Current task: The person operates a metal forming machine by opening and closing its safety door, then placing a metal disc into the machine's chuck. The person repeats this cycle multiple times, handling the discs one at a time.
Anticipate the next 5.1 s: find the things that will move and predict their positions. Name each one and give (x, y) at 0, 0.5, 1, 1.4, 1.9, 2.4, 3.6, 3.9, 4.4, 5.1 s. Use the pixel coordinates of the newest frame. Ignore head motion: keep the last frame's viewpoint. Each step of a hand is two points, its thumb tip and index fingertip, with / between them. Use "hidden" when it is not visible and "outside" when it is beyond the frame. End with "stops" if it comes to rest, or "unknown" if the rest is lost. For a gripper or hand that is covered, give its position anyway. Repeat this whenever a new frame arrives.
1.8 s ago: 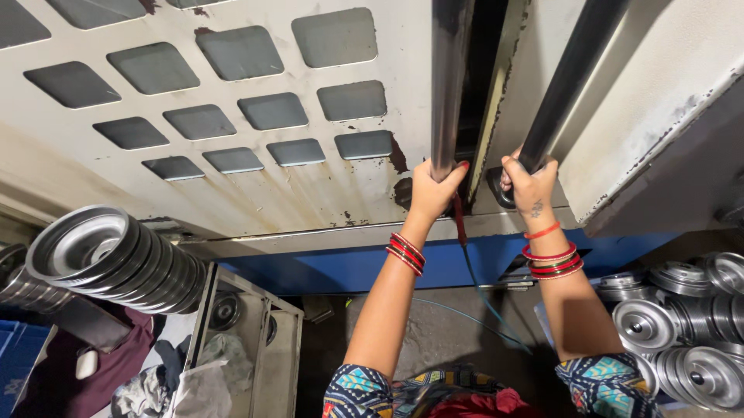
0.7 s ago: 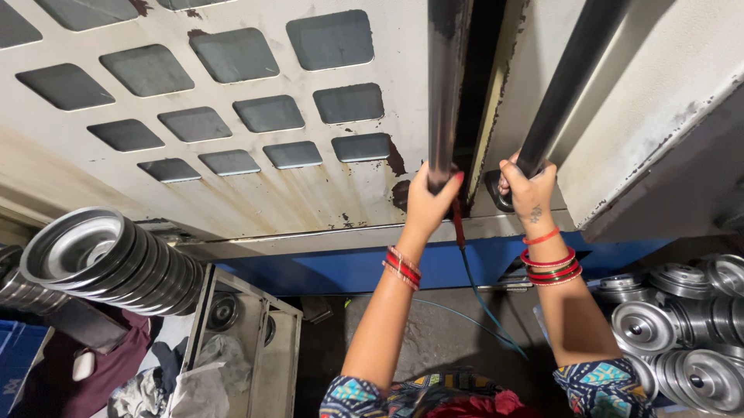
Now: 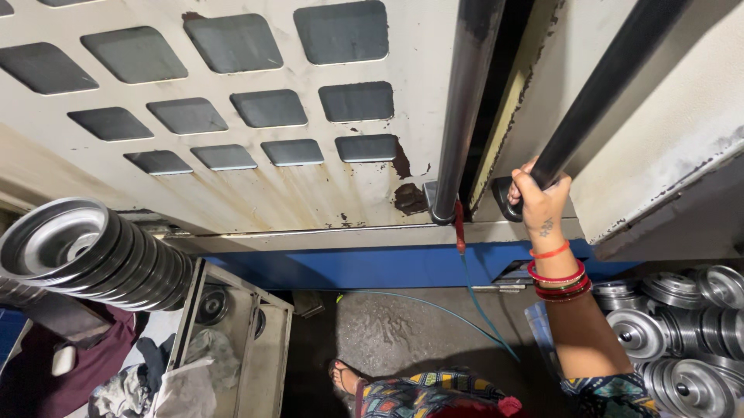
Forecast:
left hand: (399, 391)/(388, 371) (538, 367)/(541, 337) (539, 386)/(552, 346) (535, 332)/(552, 285) (509, 124)/(447, 85) (480, 167)/(467, 179) (477, 178)/(462, 191) (475, 176)/(463, 189) stops

